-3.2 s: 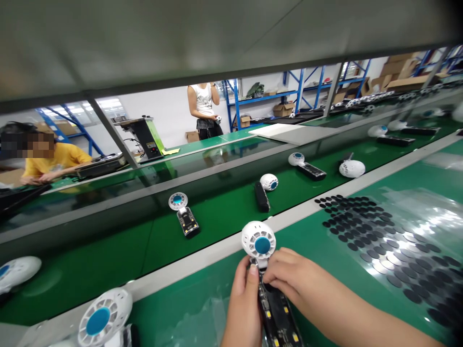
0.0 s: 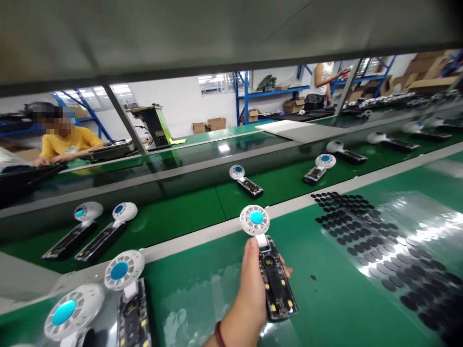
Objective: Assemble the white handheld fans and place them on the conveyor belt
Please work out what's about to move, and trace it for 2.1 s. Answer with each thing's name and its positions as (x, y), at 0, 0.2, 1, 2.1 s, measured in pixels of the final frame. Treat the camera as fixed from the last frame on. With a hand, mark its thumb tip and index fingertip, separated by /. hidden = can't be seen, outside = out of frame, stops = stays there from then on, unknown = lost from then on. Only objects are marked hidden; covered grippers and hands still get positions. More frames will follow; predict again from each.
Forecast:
white handheld fan with blue center and dark handle: (267, 258) (271, 258) (273, 249) (273, 248)
left hand: (253, 239)/(271, 250) (256, 241)/(272, 249) (260, 239)/(269, 240) (259, 240)/(265, 241)

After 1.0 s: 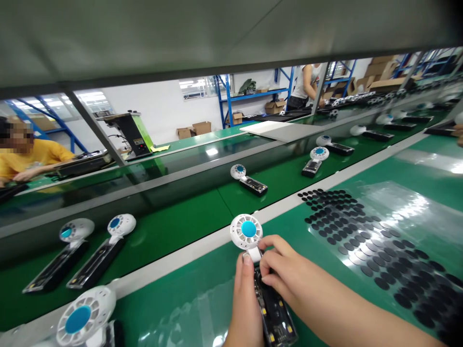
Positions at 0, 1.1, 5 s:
white handheld fan with blue center and dark handle: (260, 273) (261, 270) (378, 285)
left hand: (249, 253)/(259, 251) (249, 253)/(255, 252) (230, 202)/(223, 198)
right hand: (271, 271)/(268, 284) (272, 273)/(267, 283) (288, 264)/(285, 251)

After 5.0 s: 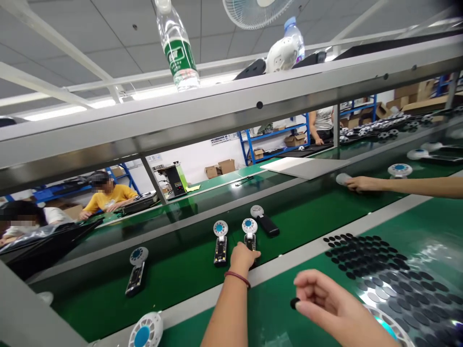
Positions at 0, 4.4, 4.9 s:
white handheld fan with blue center and dark handle: (250, 236) (273, 295) (272, 298)
left hand: (255, 242)/(249, 238) (284, 320)/(278, 308) (286, 318)/(273, 303)

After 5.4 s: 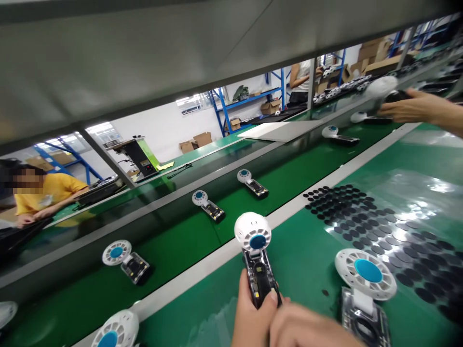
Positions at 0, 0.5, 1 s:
white handheld fan with blue center and dark handle: (258, 263) (276, 270) (277, 272)
left hand: (274, 286)/(258, 271) (290, 312)/(276, 280) (286, 311)/(276, 283)

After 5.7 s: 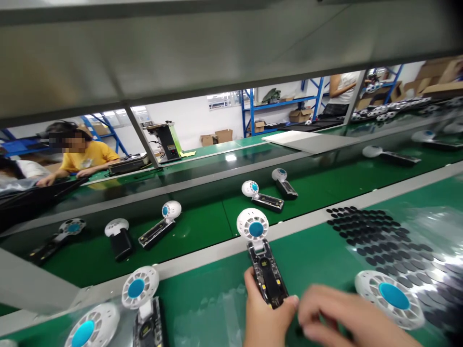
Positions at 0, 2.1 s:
white handheld fan with blue center and dark handle: (262, 257) (259, 243)
left hand: (291, 297)/(261, 271) (258, 240)/(249, 235)

